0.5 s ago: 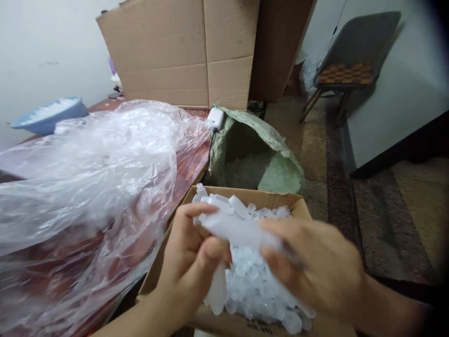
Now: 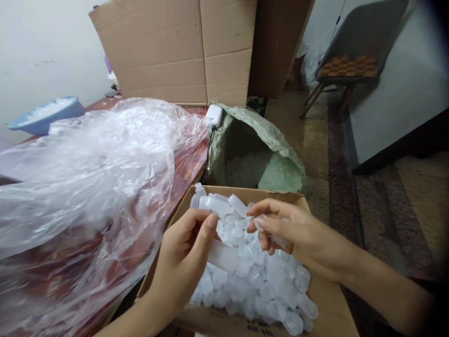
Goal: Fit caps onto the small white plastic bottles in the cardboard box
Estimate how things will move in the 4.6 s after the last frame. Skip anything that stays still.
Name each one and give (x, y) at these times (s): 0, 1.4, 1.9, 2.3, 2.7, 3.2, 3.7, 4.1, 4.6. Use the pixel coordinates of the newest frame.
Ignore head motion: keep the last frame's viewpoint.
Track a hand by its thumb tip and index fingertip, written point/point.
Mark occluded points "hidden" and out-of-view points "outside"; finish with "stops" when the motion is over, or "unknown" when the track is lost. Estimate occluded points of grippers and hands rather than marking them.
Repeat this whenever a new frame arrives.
small white plastic bottle: (222, 256) (231, 286) (232, 306) (251, 303) hidden hidden hidden hidden hidden
small white plastic bottle: hidden (197, 217) (197, 217) (197, 217) (203, 206) (201, 221) (236, 242) (237, 258) (249, 282)
handful of translucent caps: (277, 238) (299, 307) hidden hidden hidden (289, 246) hidden hidden hidden
left hand: (212, 218)/(215, 229) (218, 254)/(204, 289) (223, 259)/(210, 294) (228, 280)/(228, 263) (206, 212)/(207, 202) (200, 227)/(202, 217) (231, 233)/(234, 239) (235, 235)/(238, 252) (235, 254)/(227, 277)
right hand: (258, 221)/(251, 220) outside/(257, 285) (273, 313)/(249, 281) (268, 336)/(258, 304) (262, 200)/(264, 200) (262, 243)/(257, 233) (268, 254)/(262, 242) (275, 287)/(251, 269) (275, 329)/(257, 265)

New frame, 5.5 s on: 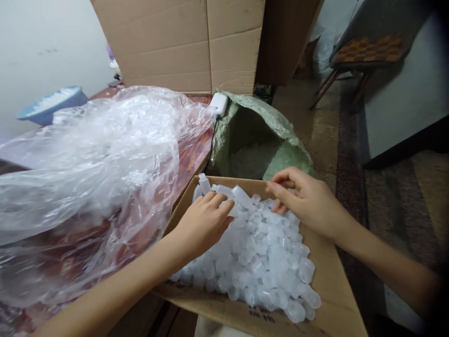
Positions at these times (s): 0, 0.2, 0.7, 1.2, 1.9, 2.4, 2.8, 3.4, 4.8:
small white plastic bottle: (226, 208) (227, 211) (248, 236) (258, 256) (236, 222) hidden hidden hidden hidden
handful of translucent caps: hidden hidden hidden hidden hidden hidden hidden (293, 257) (309, 272)
left hand: (228, 216)/(231, 207) (232, 222)/(228, 218) (248, 218)/(245, 244) (259, 220)/(233, 251) unknown
right hand: (269, 181)/(271, 186) (267, 201)/(270, 211) (275, 249)/(264, 241) (287, 271)/(264, 238) (259, 211)/(272, 220) (268, 246)/(263, 237) (260, 240)/(258, 240) (263, 218)/(257, 229) (284, 277)/(281, 263)

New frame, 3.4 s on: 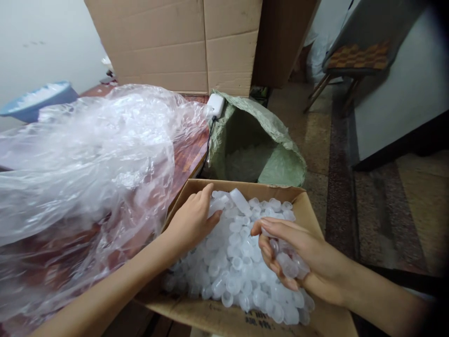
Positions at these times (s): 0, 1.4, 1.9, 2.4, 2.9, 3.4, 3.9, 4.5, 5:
small white plastic bottle: hidden (248, 266) (253, 270) (266, 288) (253, 164) hidden hidden hidden hidden
small white plastic bottle: hidden (220, 288) (226, 302) (230, 321) (201, 213) (224, 213) (246, 224) (258, 244) (250, 259)
handful of translucent caps: (289, 261) (305, 278) (299, 229) (295, 195) (292, 170) (288, 239) (275, 221) hidden hidden
left hand: (217, 211)/(214, 190) (257, 249)/(250, 286) (258, 268)/(235, 289) (265, 275)/(232, 298) (225, 213)/(213, 188) (233, 205)/(232, 208) (234, 204)/(230, 215) (253, 228)/(247, 249) (243, 232)/(228, 251)
right hand: (260, 221)/(253, 232) (280, 282)/(278, 269) (298, 283)/(265, 262) (287, 306)/(270, 283) (268, 177)/(271, 172) (256, 212)/(253, 212) (254, 213)/(256, 224) (260, 256)/(260, 233) (289, 268)/(263, 249)

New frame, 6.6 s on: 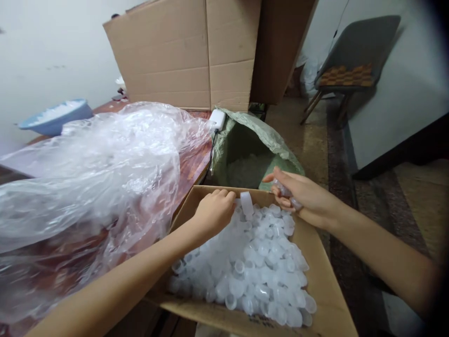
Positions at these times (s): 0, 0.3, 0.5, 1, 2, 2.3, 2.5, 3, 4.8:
small white plastic bottle: (230, 200) (230, 204) (222, 197) (239, 214) (250, 233) (244, 166) hidden hidden hidden
small white plastic bottle: (247, 204) (247, 204) (247, 204) (247, 204) (247, 204) (247, 204) (250, 206) (258, 213) (240, 242)
handful of translucent caps: (288, 196) (296, 221) (281, 213) hidden hidden hidden (279, 193) (287, 217) hidden
left hand: (232, 205)/(232, 205) (223, 211)/(226, 208) (224, 207)/(224, 193) (242, 201)/(229, 215) (240, 215)/(244, 220) (239, 208)/(250, 200) (241, 215)/(249, 211) (254, 224)/(256, 215) (244, 216)/(229, 246)
right hand: (271, 167)/(267, 183) (276, 192)/(269, 211) (270, 203)/(263, 209) (258, 229)/(252, 214) (255, 235)/(266, 248) (265, 177)/(269, 169) (265, 191)/(263, 193) (274, 216)/(266, 209) (281, 300)/(260, 251)

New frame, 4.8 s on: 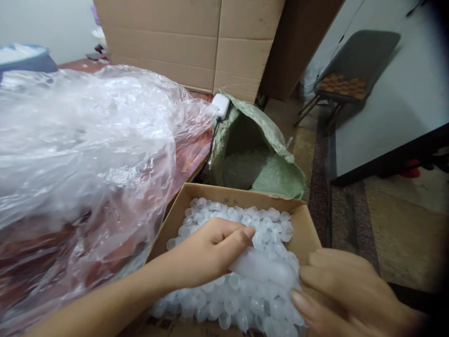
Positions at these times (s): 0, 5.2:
large clear plastic bag of bottles: (98, 159) (49, 171)
left hand: (258, 229)/(236, 263) (127, 204)/(129, 207)

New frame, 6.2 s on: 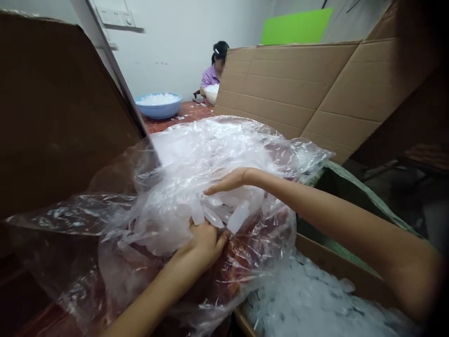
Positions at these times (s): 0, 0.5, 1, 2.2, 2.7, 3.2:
bunch of small white bottles: hidden (235, 240) (255, 266) (292, 305) (303, 299) (306, 322)
left hand: (225, 229)/(220, 225) (226, 268)/(226, 251) (231, 282)/(222, 253) (228, 293)/(213, 254) (230, 294)/(212, 254) (226, 276)/(205, 251)

